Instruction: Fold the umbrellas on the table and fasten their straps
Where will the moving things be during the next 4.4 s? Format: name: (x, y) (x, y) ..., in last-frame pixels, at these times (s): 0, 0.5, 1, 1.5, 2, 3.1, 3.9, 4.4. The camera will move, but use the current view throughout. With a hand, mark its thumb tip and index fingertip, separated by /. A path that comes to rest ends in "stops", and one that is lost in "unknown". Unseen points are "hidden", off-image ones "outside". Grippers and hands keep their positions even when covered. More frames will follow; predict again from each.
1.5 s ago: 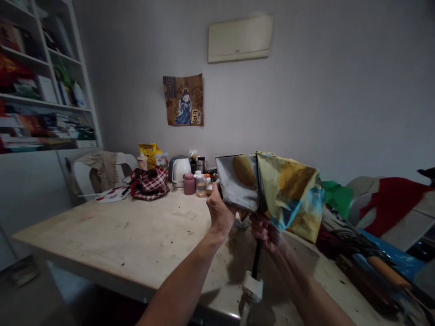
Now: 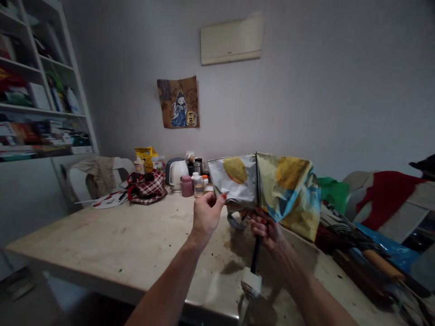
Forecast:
yellow floral folding umbrella: (260, 197) (261, 196) (261, 196) (262, 197) (272, 194) (272, 196) stops
left hand: (227, 193)/(218, 206) (218, 193)/(213, 205) (215, 197)/(213, 210) (223, 200)/(219, 199) (225, 211)/(226, 213) (220, 199)/(214, 194) (221, 197)/(224, 193) (215, 198)/(208, 191)
right hand: (261, 213)/(264, 222) (261, 216)/(262, 222) (262, 215)/(263, 221) (262, 213)/(263, 219) (269, 211)/(275, 223) (272, 206)/(277, 219) (263, 213)/(271, 224) (267, 211)/(273, 224)

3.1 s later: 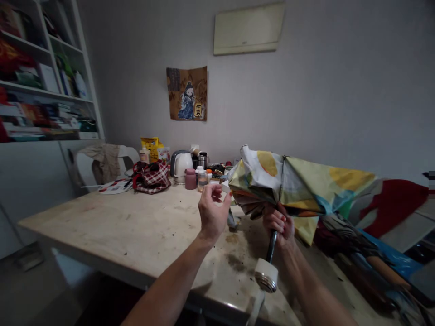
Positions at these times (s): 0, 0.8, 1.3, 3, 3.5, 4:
left hand: (228, 193)/(223, 189) (228, 192)/(232, 188) (222, 192)/(216, 185) (251, 196)/(241, 188) unknown
right hand: (281, 205)/(284, 218) (270, 211)/(277, 223) (274, 210)/(280, 223) (284, 206)/(287, 219) (279, 206)/(285, 221) (279, 206)/(285, 222)

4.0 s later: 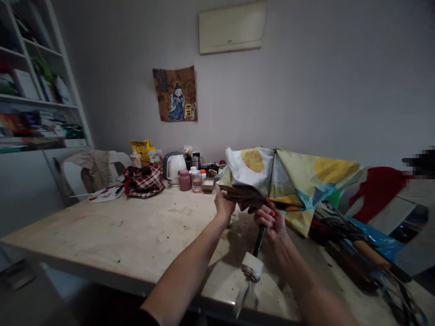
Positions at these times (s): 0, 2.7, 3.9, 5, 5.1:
left hand: (235, 200)/(231, 190) (229, 186)/(227, 185) (228, 185)/(221, 185) unknown

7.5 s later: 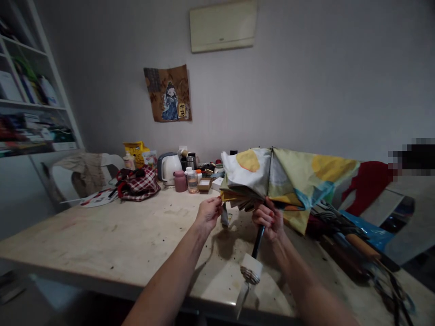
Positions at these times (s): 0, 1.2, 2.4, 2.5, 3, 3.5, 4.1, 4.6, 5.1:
yellow floral folding umbrella: (271, 186) (272, 186) (268, 187) (267, 188) (276, 186) (281, 185) (282, 184) (283, 181) (267, 164)
left hand: (223, 198)/(219, 200) (226, 181)/(220, 183) (220, 196)/(215, 190) (220, 198)/(214, 192) (225, 210)/(223, 199) (220, 193)/(224, 193) (213, 188)/(217, 188) (214, 201)/(219, 200) (238, 237)/(237, 232)
right hand: (268, 201)/(275, 214) (268, 199)/(274, 214) (265, 199)/(272, 213) (264, 199)/(271, 213) (274, 198)/(281, 211) (280, 197)/(285, 208) (281, 198)/(287, 210) (277, 195)/(286, 210) (264, 184)/(263, 184)

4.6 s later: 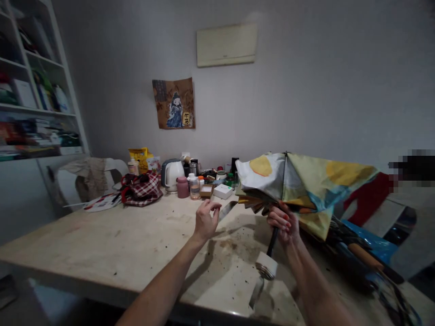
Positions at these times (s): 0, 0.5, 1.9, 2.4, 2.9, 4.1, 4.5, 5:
yellow floral folding umbrella: (285, 189) (269, 173) (225, 196) (233, 200) (252, 193) (258, 195) (254, 196) (263, 196)
left hand: (217, 208)/(222, 207) (241, 244)/(240, 239) (225, 204)/(222, 204) unknown
right hand: (279, 203)/(288, 218) (266, 193)/(265, 192) (225, 230)/(226, 226) (229, 224)/(228, 233) (249, 212)/(251, 223) (259, 214)/(261, 225) (255, 217)/(256, 226) (262, 211)/(262, 220)

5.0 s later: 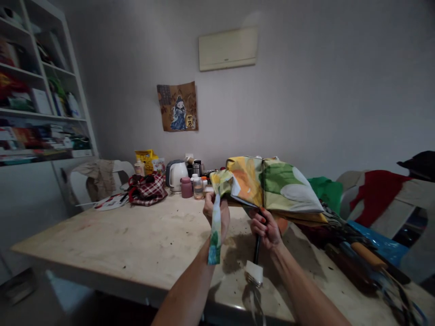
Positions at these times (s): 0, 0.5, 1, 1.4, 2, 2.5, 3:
yellow floral folding umbrella: (264, 194) (265, 194) (268, 193) (264, 193) (266, 194) (276, 192) (270, 193)
left hand: (228, 196)/(222, 195) (227, 197)/(225, 196) (226, 202)/(222, 188) (216, 198)/(216, 191) (219, 204)/(220, 202) (229, 195)/(227, 199) (234, 209)/(227, 198)
right hand: (262, 209)/(263, 218) (264, 209)/(265, 219) (266, 208)/(268, 220) (263, 209)/(264, 218) (264, 209)/(266, 218) (276, 208)/(279, 215) (269, 209)/(273, 220)

